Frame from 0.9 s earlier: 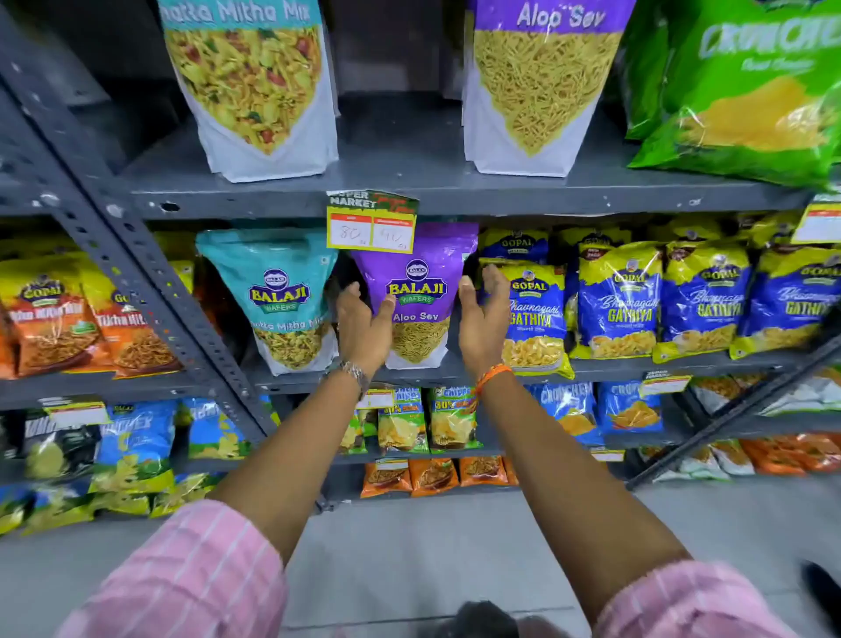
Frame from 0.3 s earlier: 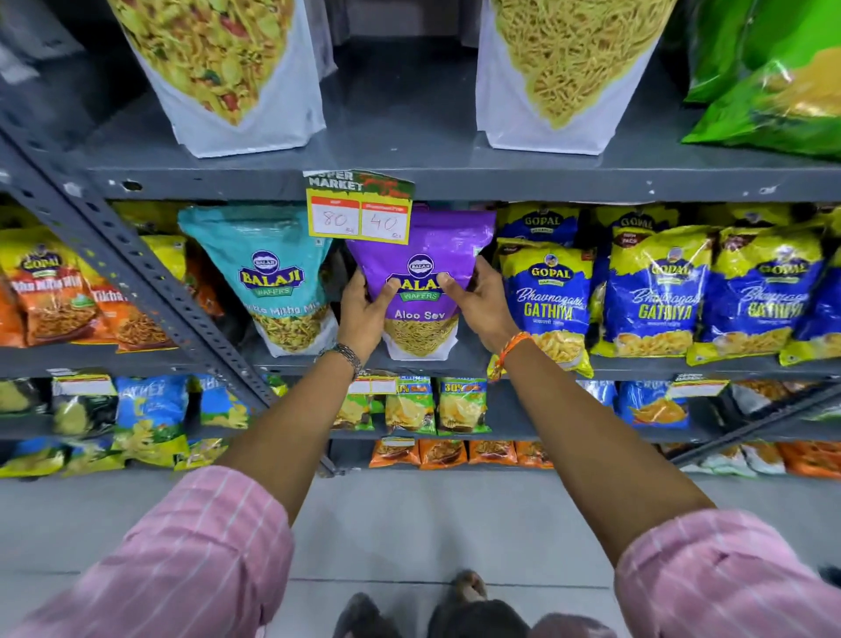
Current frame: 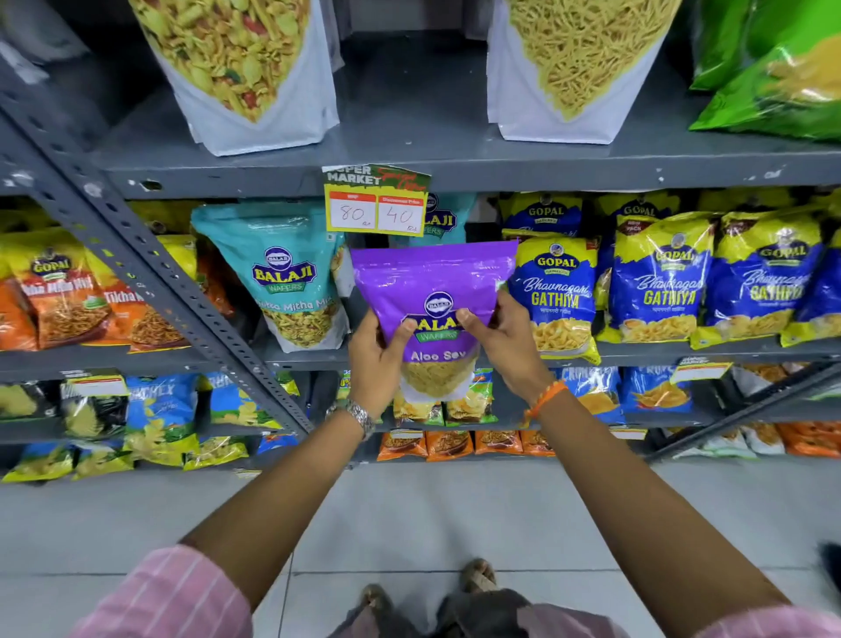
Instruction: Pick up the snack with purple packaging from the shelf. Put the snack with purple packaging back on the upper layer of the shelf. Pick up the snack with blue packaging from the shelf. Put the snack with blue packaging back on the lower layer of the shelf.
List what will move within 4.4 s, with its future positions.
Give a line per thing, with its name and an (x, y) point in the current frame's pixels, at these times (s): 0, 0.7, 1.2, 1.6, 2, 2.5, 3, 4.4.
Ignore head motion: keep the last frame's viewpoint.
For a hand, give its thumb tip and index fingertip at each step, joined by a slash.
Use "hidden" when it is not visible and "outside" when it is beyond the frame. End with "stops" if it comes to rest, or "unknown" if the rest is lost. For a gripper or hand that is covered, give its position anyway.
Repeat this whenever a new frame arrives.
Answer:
purple Balaji Aloo Sev pouch: (435, 320) (418, 89) outside outside outside stops
teal-blue Balaji Khatta Mitha Mix pouch: (239, 33) (239, 33) (239, 33) (239, 33) (239, 33) outside outside (414, 306)
left hand: (409, 319)/(404, 306) outside/(311, 9) outside outside outside (197, 39)/outside (126, 63)/(54, 11) (407, 358)/(393, 322)
right hand: (459, 310)/(463, 291) outside outside outside outside (242, 25)/outside (176, 33)/outside (432, 353)/(443, 327)

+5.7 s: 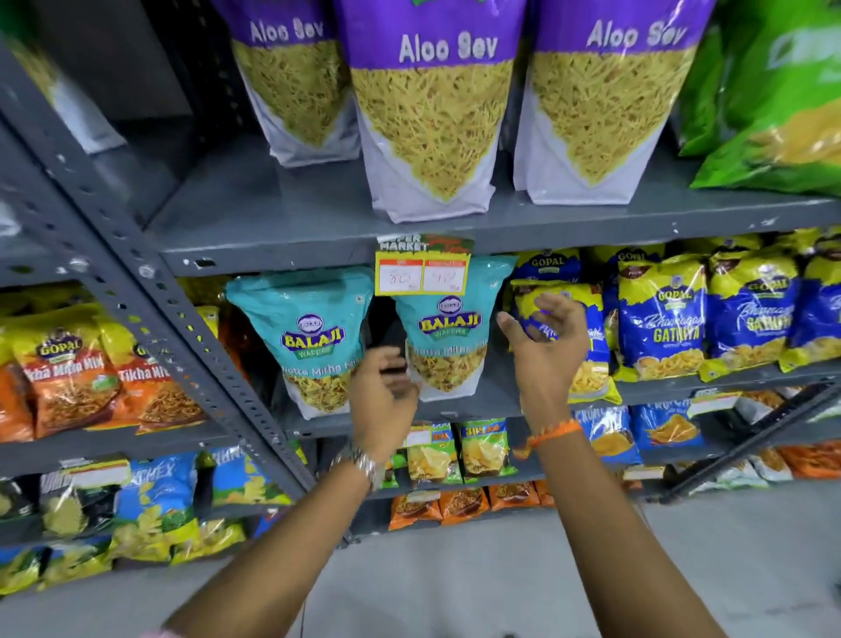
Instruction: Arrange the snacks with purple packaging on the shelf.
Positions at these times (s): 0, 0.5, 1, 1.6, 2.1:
purple Balaji Aloo Sev pouch: (431, 66) (431, 66) (431, 51) (293, 57) (279, 61)
left hand: (420, 383)/(404, 352) (385, 155)/(325, 95) (398, 140)/(377, 97) (251, 148)/(235, 96) (247, 165)/(200, 94)
right hand: (500, 315)/(538, 300) (461, 142)/(481, 108) (456, 134)/(473, 99) (299, 136)/(338, 111) (291, 156)/(336, 111)

